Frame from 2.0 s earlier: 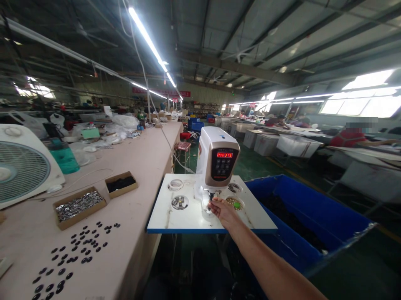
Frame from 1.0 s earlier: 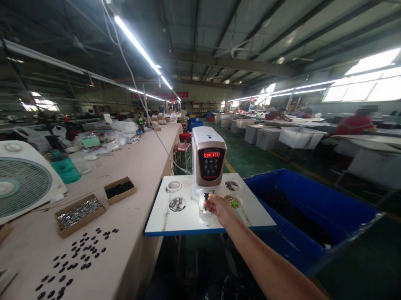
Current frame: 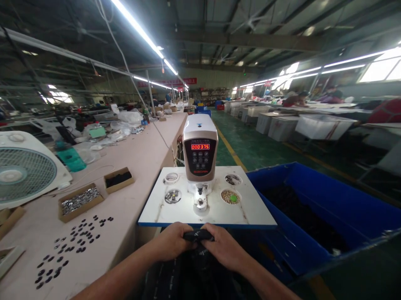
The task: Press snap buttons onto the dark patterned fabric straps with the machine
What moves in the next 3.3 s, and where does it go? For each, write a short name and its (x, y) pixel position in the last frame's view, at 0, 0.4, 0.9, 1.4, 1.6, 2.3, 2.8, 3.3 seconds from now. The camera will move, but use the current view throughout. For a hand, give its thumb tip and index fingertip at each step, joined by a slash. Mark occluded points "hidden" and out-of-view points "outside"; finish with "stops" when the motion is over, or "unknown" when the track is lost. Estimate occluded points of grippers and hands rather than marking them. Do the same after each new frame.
dark patterned fabric piece: (191, 267) (192, 252) (197, 228) (200, 225) (201, 226) (202, 228) (201, 231) (201, 233)
left hand: (194, 247)/(189, 248) (200, 230)/(194, 232) (200, 204)/(199, 206) (199, 199)/(199, 201) (199, 199)/(199, 201) (198, 197)/(195, 202) (197, 197)/(195, 200) (195, 197)/(195, 199)
right hand: (204, 239)/(202, 241) (202, 220)/(205, 230) (203, 198)/(204, 202) (202, 194)/(200, 198) (202, 195)/(200, 198) (203, 195)/(202, 196) stops

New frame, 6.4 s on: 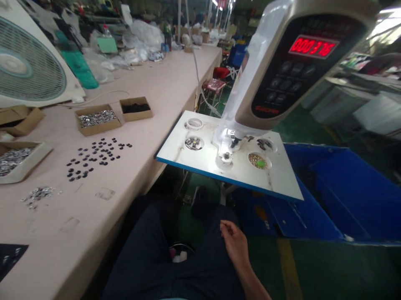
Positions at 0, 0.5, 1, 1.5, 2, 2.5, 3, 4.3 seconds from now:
dark patterned fabric piece: (9, 258) (9, 258) hidden outside (108, 246) (144, 264) (140, 248) (127, 293)
right hand: (222, 223)/(219, 222) (221, 224)/(220, 222) (113, 247)/(121, 235) (87, 258)/(80, 247) (164, 215)/(157, 209) (142, 231)/(132, 192) (160, 245)/(158, 252) (156, 269)/(158, 259)

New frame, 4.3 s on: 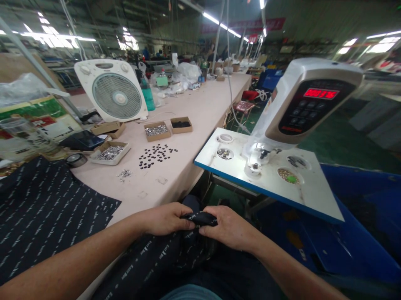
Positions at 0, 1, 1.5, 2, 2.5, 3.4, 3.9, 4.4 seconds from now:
dark patterned fabric piece: (175, 252) (183, 248) (177, 244) (173, 242) (174, 240) hidden hidden hidden
small black snap button: hidden hidden hidden hidden hidden (150, 164) (151, 164) (189, 208)
left hand: (196, 227)/(192, 233) (190, 226)/(191, 224) (180, 217)/(184, 218) (171, 220)/(179, 218) (175, 218)/(180, 218) unknown
right hand: (203, 231)/(204, 226) (197, 217)/(200, 221) (187, 209)/(188, 211) (180, 205)/(183, 207) (179, 204)/(182, 207) (151, 164)/(152, 167) (154, 165)/(153, 168) (190, 209)/(190, 207)

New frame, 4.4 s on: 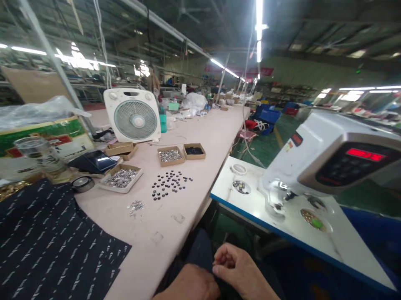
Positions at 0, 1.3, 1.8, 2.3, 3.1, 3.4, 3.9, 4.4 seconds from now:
small black snap button: (214, 263) outside outside hidden hidden hidden hidden hidden
right hand: (217, 266)/(216, 261) outside outside outside outside outside outside outside

